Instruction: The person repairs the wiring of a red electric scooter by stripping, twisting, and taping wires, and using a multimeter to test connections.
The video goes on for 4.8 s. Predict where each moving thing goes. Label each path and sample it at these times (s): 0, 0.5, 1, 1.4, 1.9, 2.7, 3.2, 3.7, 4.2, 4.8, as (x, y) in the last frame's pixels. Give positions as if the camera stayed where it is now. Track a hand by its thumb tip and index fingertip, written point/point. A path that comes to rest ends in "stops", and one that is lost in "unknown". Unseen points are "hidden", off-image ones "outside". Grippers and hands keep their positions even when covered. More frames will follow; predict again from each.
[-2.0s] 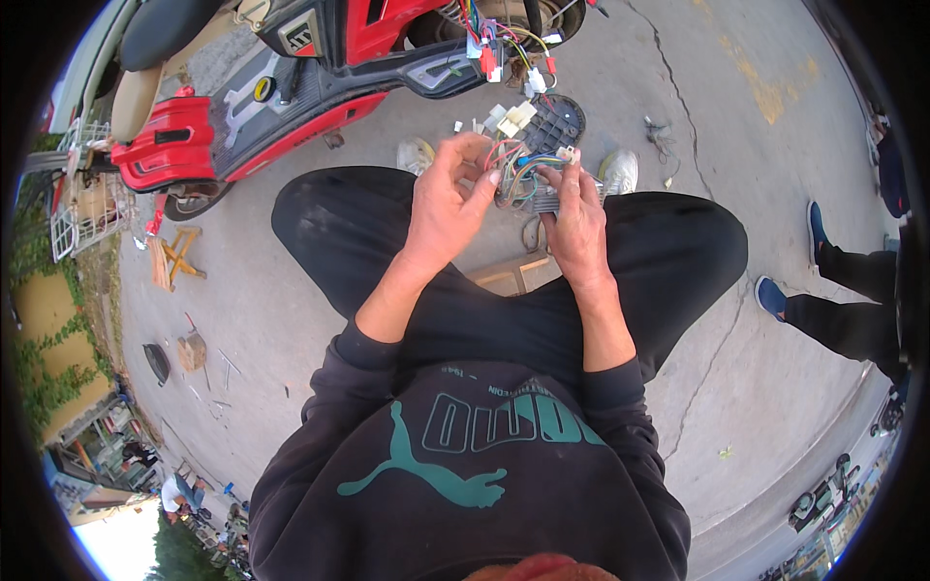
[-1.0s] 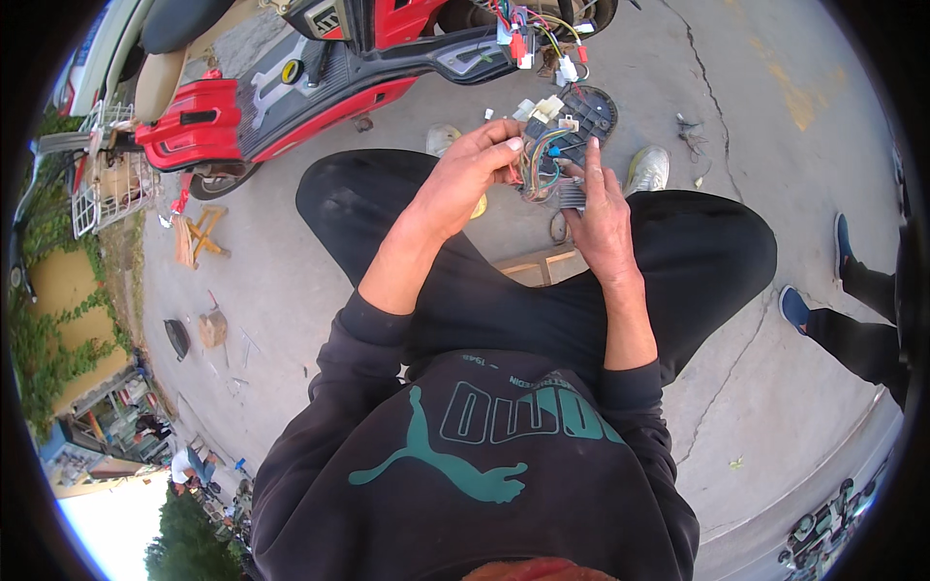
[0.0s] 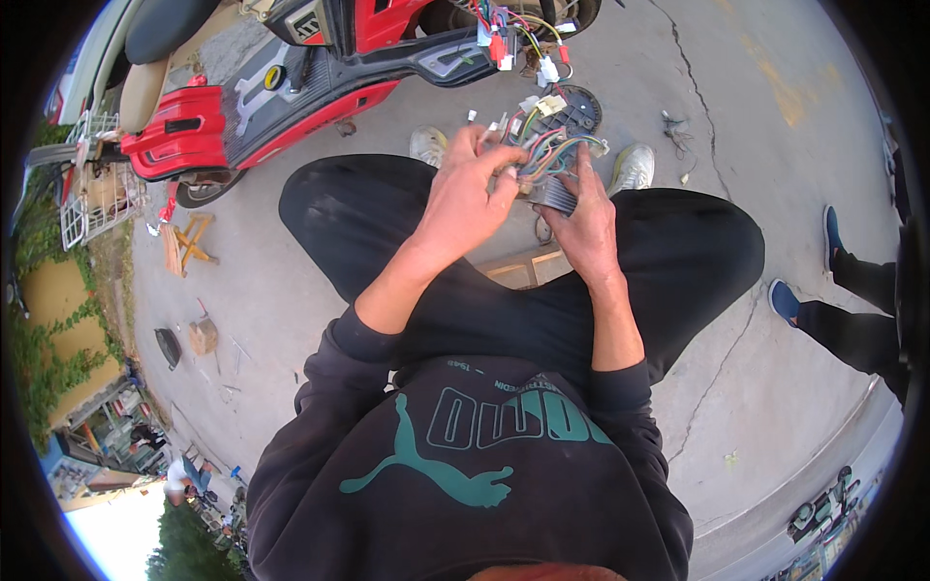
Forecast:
silver controller box with wires: (552, 186) (557, 190) (558, 188) (552, 190) (558, 189) (544, 162) (553, 157) (549, 159) (545, 154) (551, 157)
large metal scissors: (543, 228) (543, 228) (543, 228) (543, 228) (543, 228) (543, 228) (551, 222) (567, 219) (551, 190) (535, 194)
left hand: (508, 176)/(517, 158) (504, 198)/(525, 163) (512, 190)/(508, 168) (529, 184)/(519, 164) (506, 154)/(520, 156) (515, 134)/(509, 135) (519, 132)/(521, 137) (523, 136)/(525, 138) (532, 128)/(536, 132) (536, 130)/(541, 131)
right hand: (544, 213)/(582, 145) (547, 208)/(576, 146) (552, 207)/(586, 140) (567, 197)/(573, 147) (549, 212)/(583, 144) (548, 233)/(567, 230) (558, 236)/(566, 231) (561, 231)/(580, 222) (547, 172)/(540, 171) (532, 184)/(523, 181)

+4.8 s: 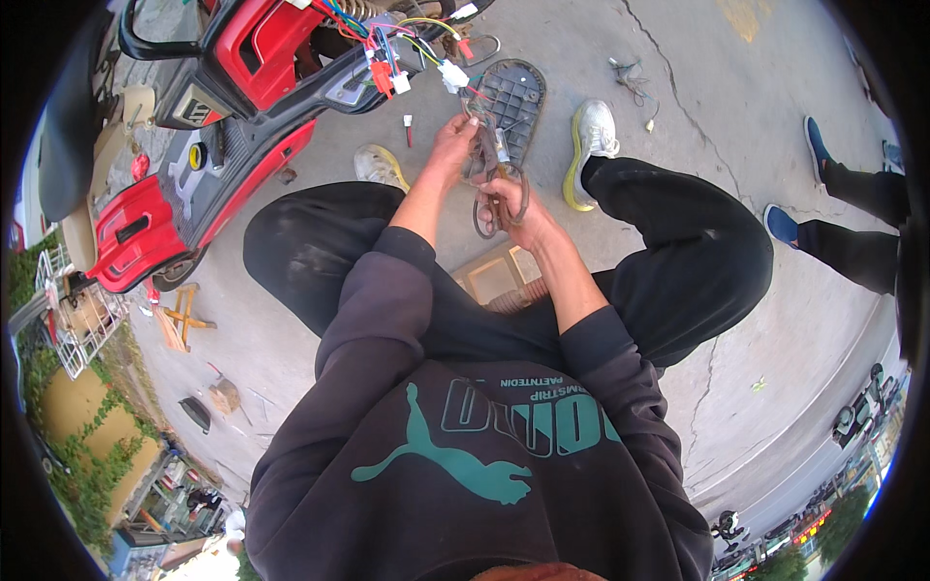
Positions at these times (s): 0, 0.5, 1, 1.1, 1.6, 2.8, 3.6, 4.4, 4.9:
silver controller box with wires: (498, 147) (500, 146) (500, 146) (501, 145) (506, 144) (514, 144) (582, 234) stops
large metal scissors: (496, 182) (496, 181) (501, 177) (498, 176) (499, 178) (489, 172) (511, 259) outside outside
black connector with short wires: hidden hidden hidden hidden hidden hidden (467, 135) outside outside
left hand: (477, 118)/(483, 116) (475, 119)/(480, 117) (472, 120)/(479, 118) (473, 120)/(479, 118) (476, 126)/(476, 117) (480, 128)/(491, 121) (478, 141)/(479, 140) (427, 6)/outside outside
right hand: (484, 185)/(475, 181) (484, 184)/(476, 179) (493, 181)/(479, 177) (491, 178)/(478, 174) (495, 173)/(490, 174) (488, 176)/(481, 176) (510, 251)/(499, 240) unknown

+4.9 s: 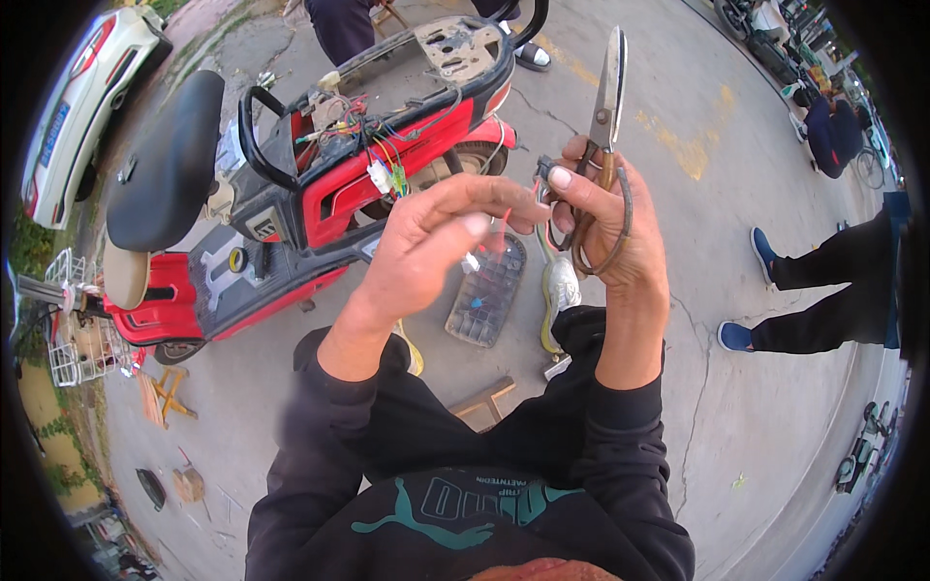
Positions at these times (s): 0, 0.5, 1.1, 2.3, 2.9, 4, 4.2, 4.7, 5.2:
large metal scissors: (600, 157) (552, 201) (585, 191) (540, 223) (494, 321) (507, 333) stops
black connector with short wires: (545, 174) (506, 235) (520, 215) (501, 238) (375, 197) (486, 89) (470, 91) (446, 115) (443, 147)
scooter wiring harness with black plug: (356, 119) (356, 119) (356, 119) (356, 119) (356, 119) (387, 104) (393, 101) (401, 119) (413, 126)
left hand: (494, 226)/(514, 190) (500, 193)/(512, 207) (506, 228)/(507, 217) (490, 248)/(494, 232) (348, 188)/(349, 178) (418, 116)/(411, 87) (402, 118)/(398, 96) (400, 132)/(411, 109) (417, 139)/(426, 120)
right hand: (556, 168)/(561, 154) (520, 206)/(514, 198) (527, 203)/(537, 173) (517, 234)/(532, 214) (498, 341)/(509, 339) (483, 105)/(462, 101) (472, 104)/(450, 103) (446, 127)/(438, 130) (447, 154)/(443, 164)

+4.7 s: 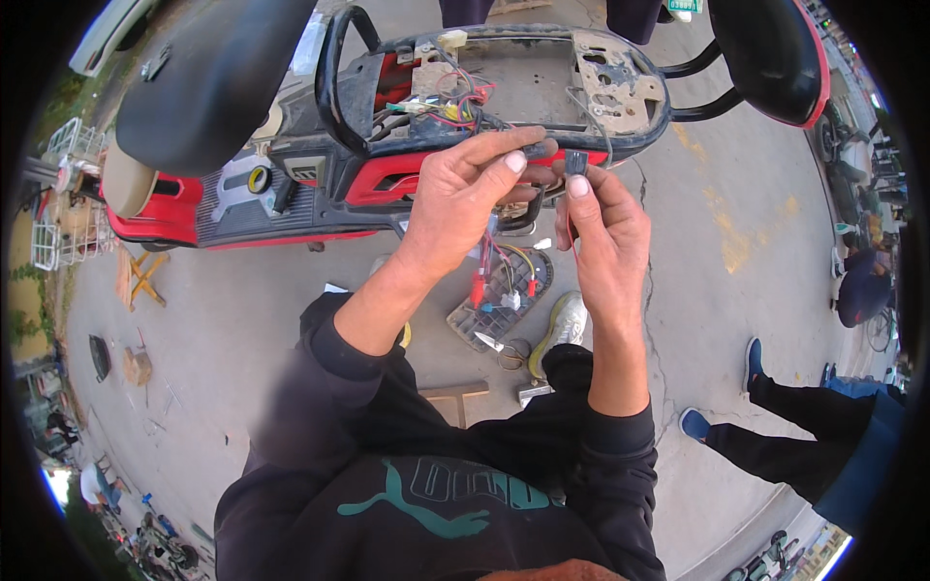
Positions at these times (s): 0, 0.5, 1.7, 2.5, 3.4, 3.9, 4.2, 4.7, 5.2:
black connector with short wires: (575, 163) (552, 191) (540, 178) (528, 188) (527, 185) (527, 186) (525, 193) (510, 192) (504, 191)
scooter wiring harness with black plug: (532, 150) (540, 163) (529, 151) (523, 160) (523, 162) (523, 162) (522, 167) (508, 168) (506, 166)
left hand: (518, 155)/(537, 130) (530, 170)/(546, 149) (513, 172)/(542, 154) (524, 191)/(512, 125) (523, 193)/(540, 163) (523, 196)/(511, 129) (516, 203)/(510, 137) (502, 203)/(523, 152) (500, 202)/(504, 149)
right hand: (572, 180)/(556, 170) (555, 204)/(542, 206) (544, 186)/(524, 187) (532, 207)/(515, 190) (534, 223)/(521, 212) (526, 216)/(521, 206) (553, 187)/(549, 173) (526, 159)/(515, 175) (529, 156)/(525, 179)

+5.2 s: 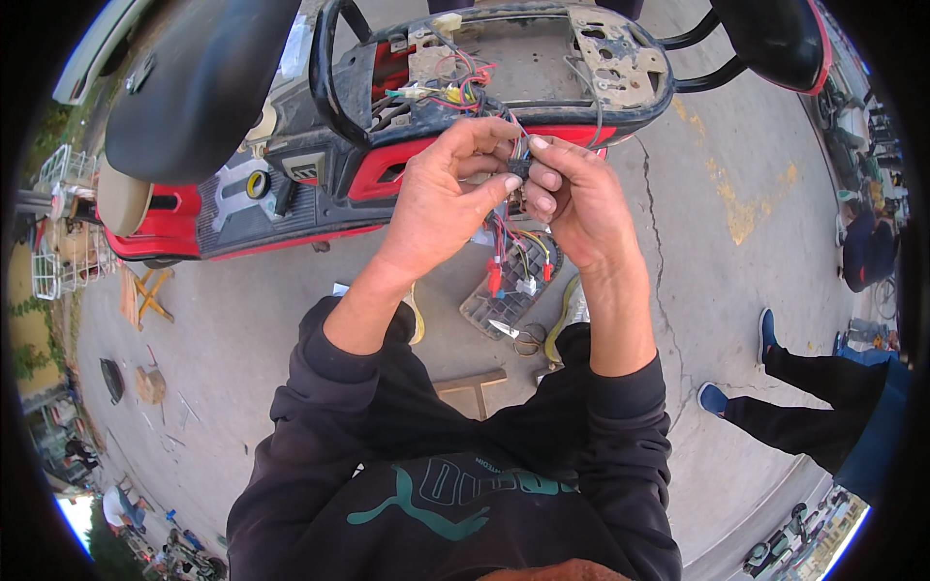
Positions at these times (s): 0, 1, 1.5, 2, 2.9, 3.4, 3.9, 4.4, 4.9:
black connector with short wires: (519, 171) hidden hidden hidden (529, 169) (532, 173) (526, 175) (531, 172) (532, 214)
scooter wiring harness with black plug: (520, 145) (488, 133) hidden hidden (526, 142) (527, 144) (523, 146) (531, 145) (532, 144)
left hand: (515, 183)/(514, 129) (475, 134)/(482, 140) (515, 148)/(507, 148) (525, 127)/(521, 142) (511, 136)/(523, 138) (518, 147)/(519, 142) (514, 147)/(515, 147) (491, 171)/(519, 153) (521, 201)/(530, 187)
right hand: (541, 135)/(539, 158) (507, 154)/(498, 168) (545, 136)/(533, 138) (569, 144)/(550, 137) (523, 198)/(521, 197) (531, 207)/(528, 201) (525, 209)/(530, 203) (524, 209)/(524, 203) (544, 219)/(536, 200)

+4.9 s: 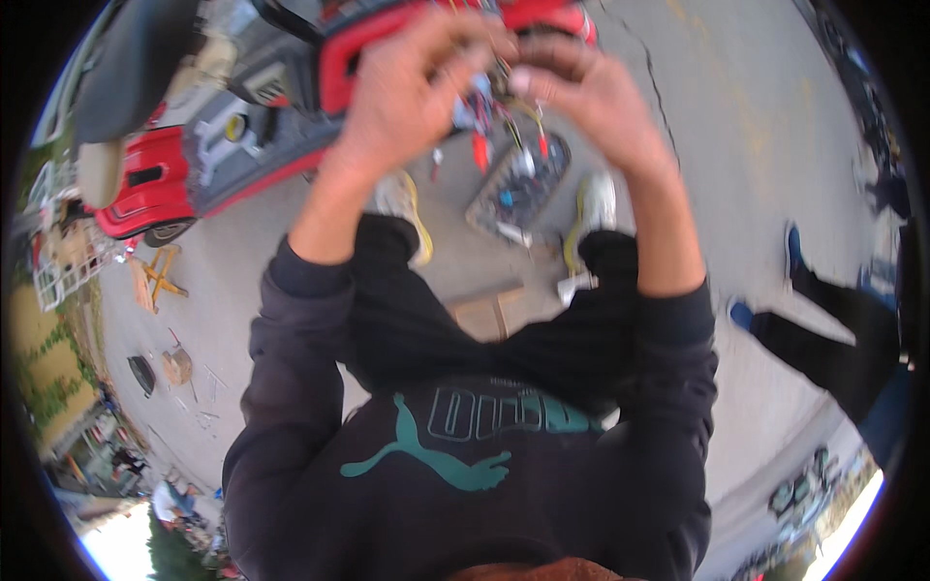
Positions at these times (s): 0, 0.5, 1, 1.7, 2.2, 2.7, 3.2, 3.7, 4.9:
large metal scissors: (526, 240) (526, 240) (557, 266) (561, 46) (533, 36) (536, 35) (536, 36) (518, 43) (548, 49)
black connector with short wires: (501, 73) (503, 38) (505, 4) outside hidden hidden hidden hidden hidden
left hand: (482, 54)/(491, 41) (482, 25)/(487, 10) (492, 12)/(501, 5) outside/(487, 1) (496, 10)/(507, 13) (500, 9)/(510, 5) (506, 14)/(500, 15) (499, 26)/(502, 3) (542, 39)/(546, 25)
right hand: (517, 76)/(508, 64) (539, 257)/(542, 242) (565, 276)/(568, 261) (544, 81)/(577, 33) (534, 79)/(561, 34) (542, 82)/(563, 43) (556, 70)/(571, 30) (514, 86)/(521, 33) (575, 51)/outside

